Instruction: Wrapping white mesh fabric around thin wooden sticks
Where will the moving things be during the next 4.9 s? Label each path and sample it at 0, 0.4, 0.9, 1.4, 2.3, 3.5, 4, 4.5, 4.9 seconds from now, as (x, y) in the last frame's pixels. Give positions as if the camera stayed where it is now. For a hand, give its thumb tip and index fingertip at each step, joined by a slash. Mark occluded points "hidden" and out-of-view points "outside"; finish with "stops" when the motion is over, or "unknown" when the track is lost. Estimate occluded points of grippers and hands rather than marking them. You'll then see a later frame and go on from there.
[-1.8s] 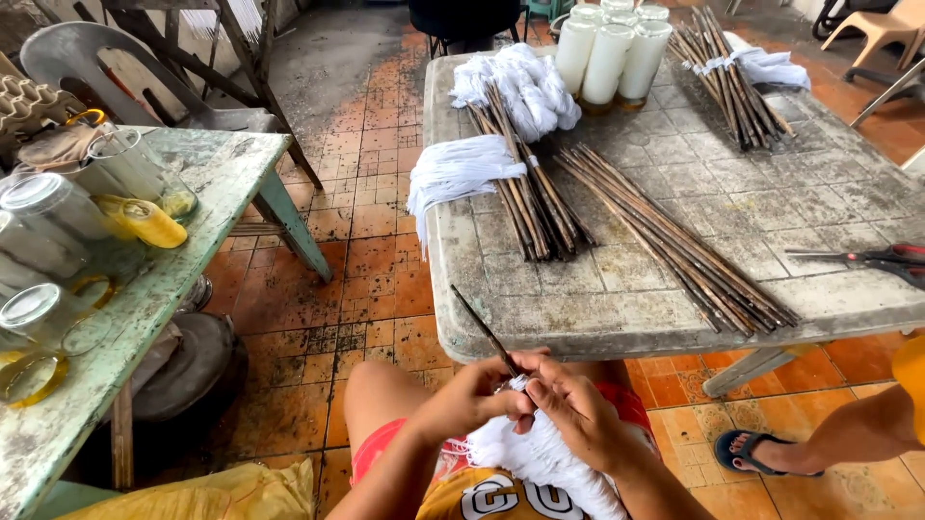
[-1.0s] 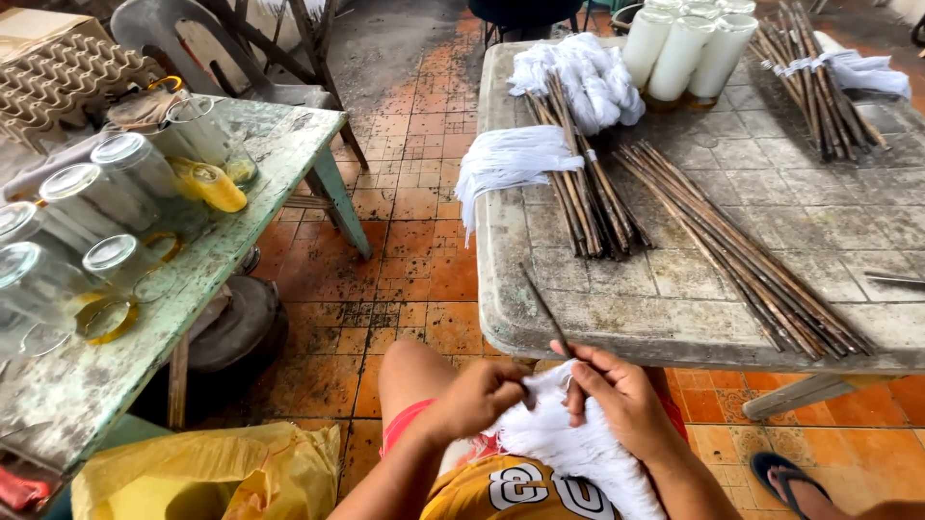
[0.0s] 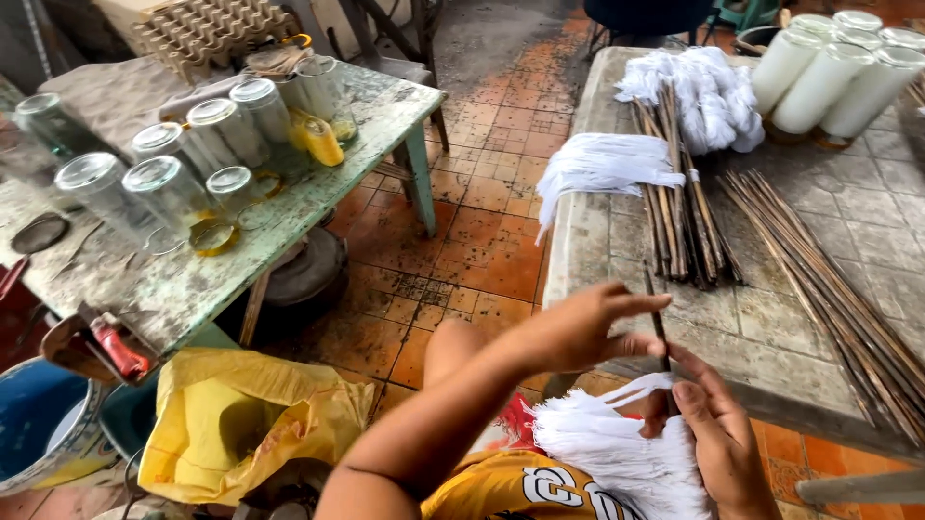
bundle of white fabric strands: (629, 452) (634, 455) (631, 456) (637, 451) (644, 463) stops
left hand: (661, 357)/(679, 299) (664, 391)/(660, 381) (635, 382)/(627, 390) (627, 375)/(604, 387) (628, 364)/(624, 371) (627, 379)/(622, 378) (632, 390)/(626, 384) (622, 370)/(618, 382) (623, 367)/(617, 381)
right hand: (679, 388)/(668, 348) (681, 384)/(675, 334) (667, 376)/(649, 375) (664, 379)/(655, 384) (654, 379)/(647, 380) stops

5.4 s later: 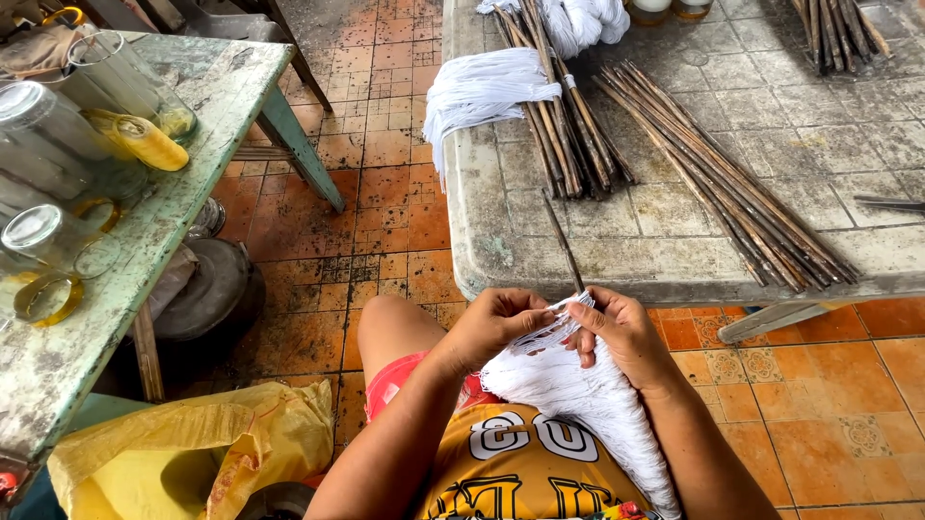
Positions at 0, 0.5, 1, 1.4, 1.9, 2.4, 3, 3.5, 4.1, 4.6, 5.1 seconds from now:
left hand: (552, 316)/(548, 320) (545, 307)/(543, 312) (553, 316)/(548, 317) (554, 312)/(548, 315) (552, 312)/(550, 316) (548, 306)/(548, 317) (547, 300)/(548, 314) (552, 314)/(548, 315) (558, 325)/(551, 321) (534, 275)/(538, 285) (566, 313)/(559, 309)

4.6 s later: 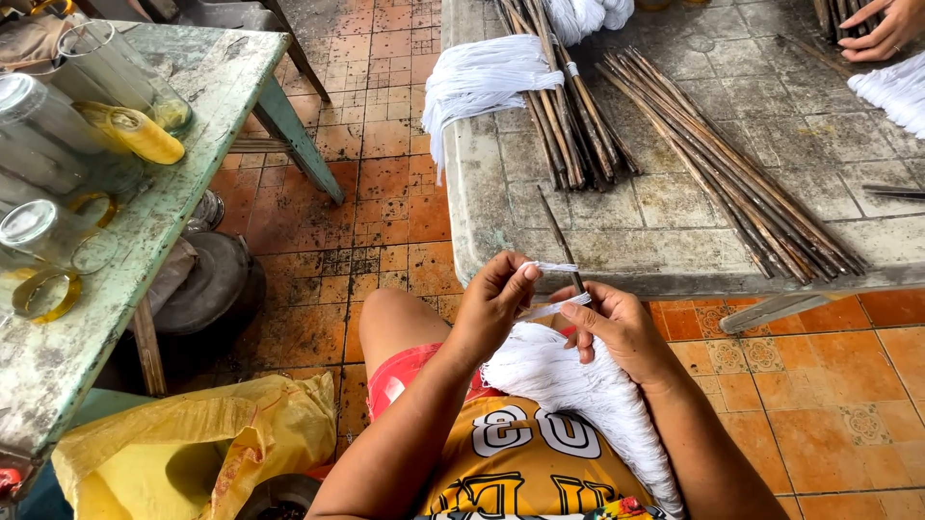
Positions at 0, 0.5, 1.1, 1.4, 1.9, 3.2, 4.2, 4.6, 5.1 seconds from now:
thin dark wooden stick: (569, 259) (569, 255) (569, 256) (571, 257) (570, 257) (571, 258) (558, 262) (522, 276) (529, 283)
bundle of white fabric strands: (581, 384) (581, 383) (581, 383) (581, 382) (583, 384) (582, 385) (576, 388) (558, 397) (547, 388)
left hand: (533, 266)/(537, 276) (566, 305)/(558, 301) (551, 290)/(545, 305) (558, 299)/(551, 306) (556, 296)/(549, 303) (560, 308)/(547, 317) (547, 314)/(550, 292) (551, 295)/(540, 316) (540, 328)/(546, 329)
right hand: (566, 308)/(558, 297) (567, 309)/(562, 304) (568, 313)/(564, 305) (566, 309)/(562, 307) (566, 308)/(561, 308) (567, 306)/(565, 307) (564, 330)/(552, 319) (536, 355)/(532, 329) (553, 367)/(565, 354)

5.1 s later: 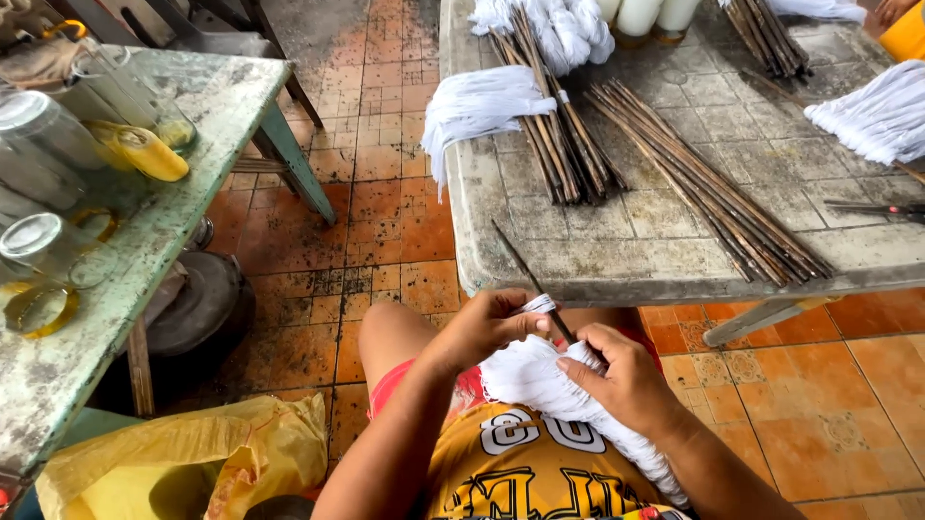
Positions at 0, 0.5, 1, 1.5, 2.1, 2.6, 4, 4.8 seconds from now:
thin dark wooden stick: (536, 285) (536, 288) (547, 284) (549, 283) (552, 281) (563, 282) (573, 282) (543, 267)
bundle of white fabric strands: (556, 383) (562, 395) (565, 391) (565, 387) (572, 390) (580, 390) (568, 386) (549, 379)
left hand: (550, 324)/(554, 326) (566, 369)/(565, 357) (559, 352)/(549, 354) (559, 343)/(545, 347) (571, 361)/(562, 350) (575, 341)/(564, 344) (514, 180)/(529, 163) (554, 278)/(564, 251)
right hand: (561, 364)/(571, 352) (556, 370)/(572, 337) (566, 358)/(559, 343) (559, 355)/(558, 355) (570, 343)/(573, 328) (571, 349)/(562, 337) (587, 345)/(580, 344) (574, 350)/(555, 336)

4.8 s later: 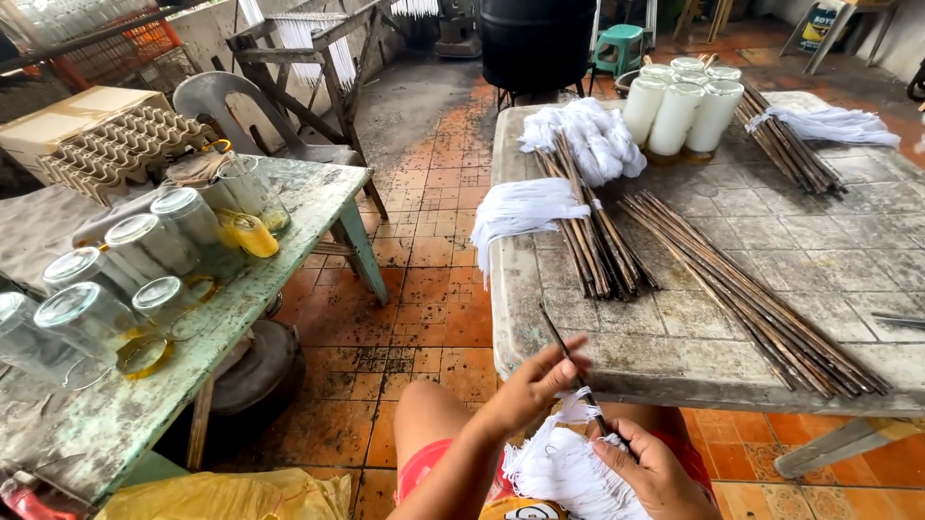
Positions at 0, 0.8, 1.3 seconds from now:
left hand: (573, 366)/(586, 343) (586, 372)/(614, 401) (585, 364)/(600, 413)
right hand: (597, 443)/(580, 427) (604, 438)/(582, 434) (585, 424)/(579, 445)

